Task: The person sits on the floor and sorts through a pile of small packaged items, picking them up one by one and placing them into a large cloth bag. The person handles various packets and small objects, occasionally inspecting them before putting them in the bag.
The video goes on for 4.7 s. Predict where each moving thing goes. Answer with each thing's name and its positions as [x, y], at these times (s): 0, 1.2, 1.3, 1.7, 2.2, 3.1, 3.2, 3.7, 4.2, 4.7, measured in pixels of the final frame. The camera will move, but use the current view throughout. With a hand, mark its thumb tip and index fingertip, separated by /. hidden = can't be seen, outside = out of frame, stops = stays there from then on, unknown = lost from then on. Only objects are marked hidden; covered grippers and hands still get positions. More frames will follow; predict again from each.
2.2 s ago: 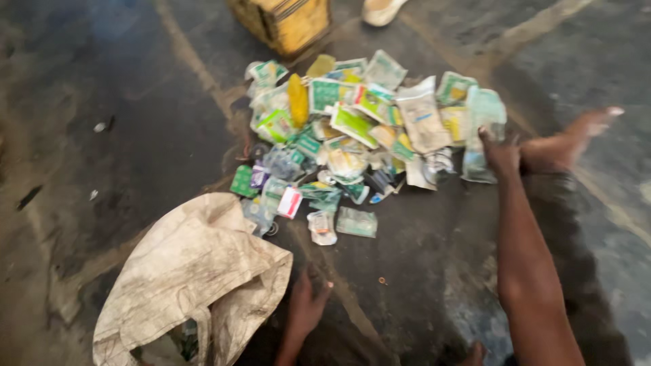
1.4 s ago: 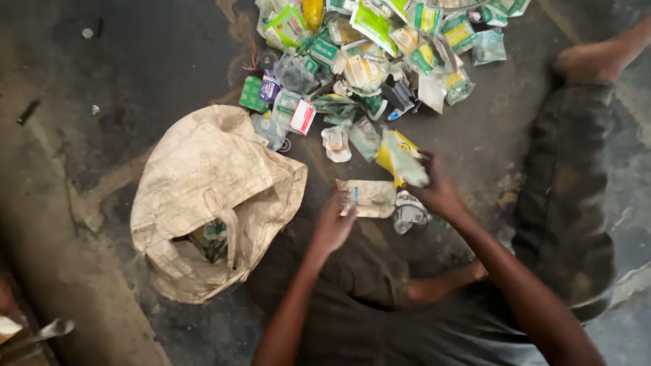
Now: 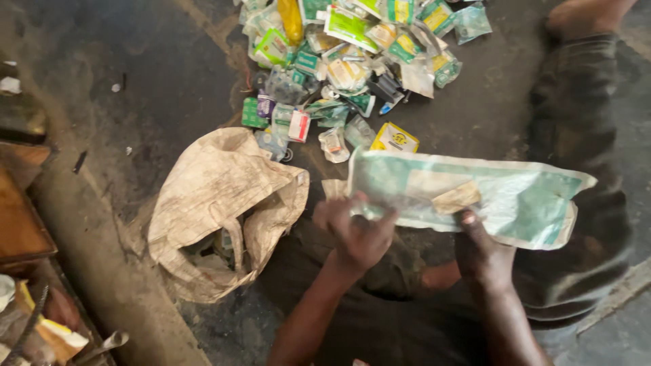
large beige cloth bag: [226, 208] [226, 208] [226, 208] [214, 206] [241, 196] [241, 203] [241, 203] [241, 203] [241, 203] [226, 204]
long green and white packet: [468, 198] [402, 212] [372, 212] [323, 222] [260, 204] [286, 200] [286, 200] [286, 200] [286, 200] hidden
beige packet with blue stripe: [334, 189] [334, 189] [334, 189] [334, 189] [334, 189] [384, 188] [380, 181] [381, 201] [394, 240] [365, 252]
crumpled white packet with black ring: [418, 208] [418, 208] [418, 208] [418, 208] [418, 208] [432, 182] [432, 184] [455, 200] [414, 244] [372, 250]
left hand: [381, 211]/[393, 209] [283, 259]/[251, 248] [260, 262]/[218, 239] [220, 231]/[201, 200] [215, 182]/[158, 161] [372, 198]/[362, 188] [368, 190]/[358, 181] [386, 208]/[380, 196] [397, 235]/[394, 226] [229, 294]/[223, 248]
right hand: [472, 219]/[478, 197] [409, 228]/[404, 212] [380, 219]/[378, 218] [328, 226]/[326, 220] [276, 236]/[273, 216] [437, 198]/[439, 166] [440, 190]/[439, 172] [471, 176]/[453, 183] [405, 220]/[398, 212] [345, 231]/[342, 220]

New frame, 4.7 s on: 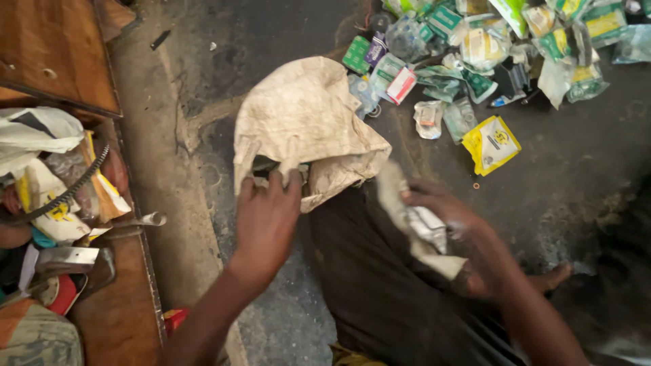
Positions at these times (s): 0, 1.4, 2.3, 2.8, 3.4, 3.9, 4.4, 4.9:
large beige cloth bag: [305, 127] [332, 123] stops
yellow packet with round logo: [491, 144] [477, 150] [525, 156] [526, 162] [521, 167] [486, 184] [485, 177] [463, 192]
small clear gray-green packet: [459, 118] [459, 118] [450, 143] [459, 157] [443, 161] [457, 168] [471, 180] [455, 187]
left hand: [288, 212]/[298, 167] [443, 154]/[441, 138] [452, 153]/[445, 135] [465, 167]/[458, 154] [448, 164]/[446, 158] [451, 167]/[456, 159] [461, 178]/[456, 166] [445, 191]/[424, 160]
right hand: [406, 198]/[400, 188] [467, 179]/[476, 151] [535, 167]/[531, 157] [535, 171]/[537, 159] [533, 173]/[533, 163] [497, 178]/[497, 171] [503, 175]/[497, 168] [471, 183]/[465, 178]

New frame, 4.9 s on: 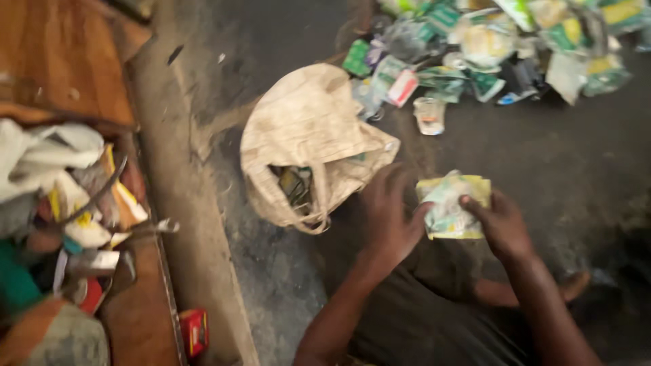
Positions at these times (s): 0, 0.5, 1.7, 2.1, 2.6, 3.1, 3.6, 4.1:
large beige cloth bag: [310, 140] [296, 140] [309, 141] stops
yellow packet with round logo: [456, 206] [358, 203] hidden hidden hidden hidden hidden hidden
small clear gray-green packet: [448, 201] [346, 195] hidden hidden hidden hidden hidden hidden
small white packet with orange mark: [429, 115] [429, 115] [414, 119] [418, 130] [423, 145] [428, 161] [449, 167] [451, 165]
green packet with yellow label: hidden hidden hidden [423, 128] [433, 150] [441, 150] [489, 161] [500, 167]
bulky clear packet with yellow label: [485, 39] [485, 39] [450, 45] [469, 105] [492, 179] [495, 176] [494, 188] [494, 188]
left hand: [430, 208]/[407, 177] [314, 226]/[302, 180] [417, 138]/[402, 126] [428, 136]/[407, 121] [428, 143]/[423, 138] [433, 155]/[429, 131] [440, 162]/[438, 144] [448, 160]/[446, 142]
right hand: [464, 197]/[461, 192] [365, 190]/[367, 180] [442, 74]/[461, 43] [437, 160]/[431, 135] [484, 180]/[489, 165] [475, 178]/[495, 150] [484, 174]/[488, 169] [501, 166]/[501, 153]

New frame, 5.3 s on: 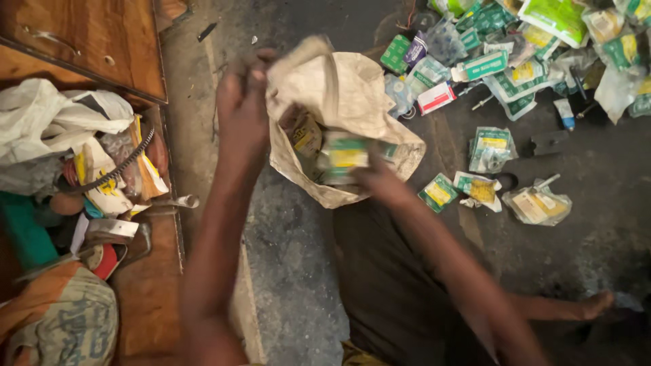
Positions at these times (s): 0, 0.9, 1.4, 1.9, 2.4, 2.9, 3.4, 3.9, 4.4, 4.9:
large beige cloth bag: [336, 122] [359, 129] stops
bulky clear packet with yellow label: [538, 204] [543, 202] [556, 223] [569, 235] [554, 233] [535, 229] [502, 222] hidden hidden hidden
small square green and yellow packet: [438, 192] [438, 192] [438, 192] [438, 192] [438, 192] [438, 192] [438, 192] [438, 192] [447, 183] [450, 174]
torn white and green pouch: [478, 189] [478, 189] [478, 189] [478, 189] [478, 189] [478, 189] [478, 189] [478, 189] [478, 189] [544, 179]
left hand: [262, 67]/[271, 66] [461, 199]/[455, 163] [520, 244]/[519, 225] [520, 233]/[520, 227] [514, 257]/[515, 202] [503, 244]/[498, 198] [430, 238]/[416, 210] [374, 146]/[371, 120] [450, 207]/[439, 178] [437, 185]/[434, 163]
right hand: [352, 171]/[360, 141] [525, 212]/[563, 194] [536, 244]/[552, 248] [539, 262]/[560, 242] [528, 250]/[545, 256] [539, 252]/[553, 226] [526, 232]/[516, 217] [422, 234]/[433, 201] [501, 197]/[508, 183] [537, 193]/[544, 184]

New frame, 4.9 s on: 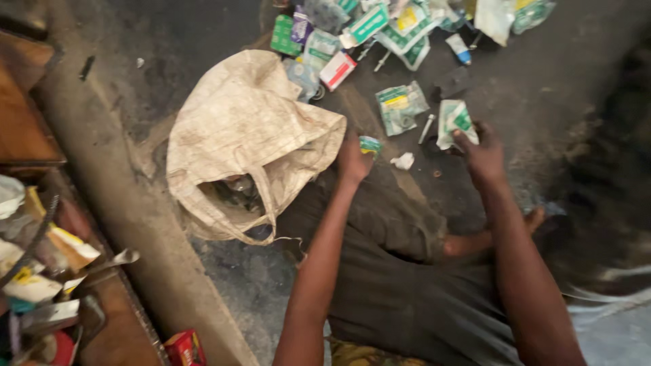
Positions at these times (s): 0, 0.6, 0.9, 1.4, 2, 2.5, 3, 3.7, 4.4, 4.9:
small square green and yellow packet: [368, 146] [374, 143] [374, 143] [374, 143] [374, 143] [374, 143] [374, 143] [374, 143] [356, 141] [383, 147]
torn white and green pouch: [456, 123] [479, 132] stops
small copper washer: [436, 173] [436, 173] [441, 184] [450, 206] [463, 236] [463, 226] [380, 209] [338, 209] [301, 230] [364, 202]
small crumpled white scrap: [403, 161] [403, 161] [403, 161] [403, 161] [403, 161] [403, 161] [403, 161] [403, 161] [377, 150] [400, 141]
left hand: [370, 152]/[360, 131] [410, 180]/[416, 170] [414, 175]/[417, 171] [437, 207]/[459, 180] [388, 233]/[412, 178] [399, 192]/[480, 183] [346, 178]/[374, 170] [297, 187]/[326, 174] [270, 214]/[288, 197] [312, 179]/[364, 150]
right hand: [458, 133]/[463, 122] [445, 173]/[447, 160] [437, 187]/[440, 177] [471, 176]/[454, 168] [566, 224]/[473, 183] [535, 324]/[465, 210] outside [397, 217]/[376, 196] [337, 170]/[328, 159] [404, 178]/[405, 167]

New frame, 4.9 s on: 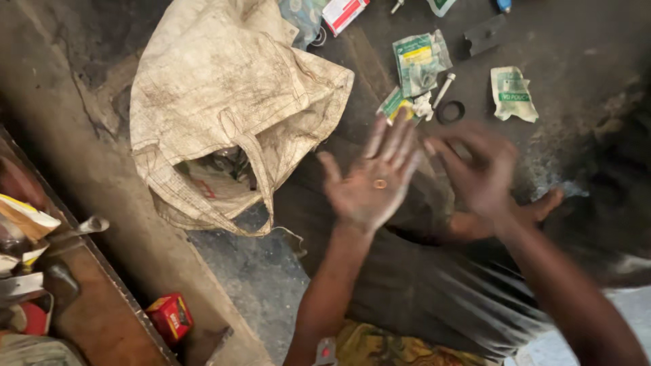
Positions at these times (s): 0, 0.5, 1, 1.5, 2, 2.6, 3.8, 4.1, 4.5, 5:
small square green and yellow packet: [396, 106] [396, 106] [396, 106] [396, 106] [396, 106] [396, 106] [396, 106] [396, 106] [422, 107] [375, 117]
torn white and green pouch: [513, 94] [513, 94] [513, 94] [513, 94] [513, 94] [513, 94] [513, 94] [505, 94] [486, 97] [489, 91]
small copper washer: [379, 184] [413, 205] [469, 239] [470, 244] [482, 247] [453, 220] hidden hidden hidden hidden
left hand: [315, 151]/[382, 118] [362, 181]/[484, 141] [356, 209]/[474, 132] [402, 185]/[497, 194] [389, 184]/[502, 130] [423, 190]/[454, 151] [397, 167]/[411, 166] [392, 148]/[400, 147] [421, 119]/[406, 89] [414, 115]/[416, 102]
right hand: [425, 152]/[427, 140] [445, 234]/[458, 213] [532, 276]/[559, 209] [499, 293]/[555, 195] [568, 282]/[556, 186] [527, 169]/[466, 144] [365, 140]/[336, 66] [483, 92]/[534, 53] [443, 130]/[460, 93] [448, 126]/[481, 84]

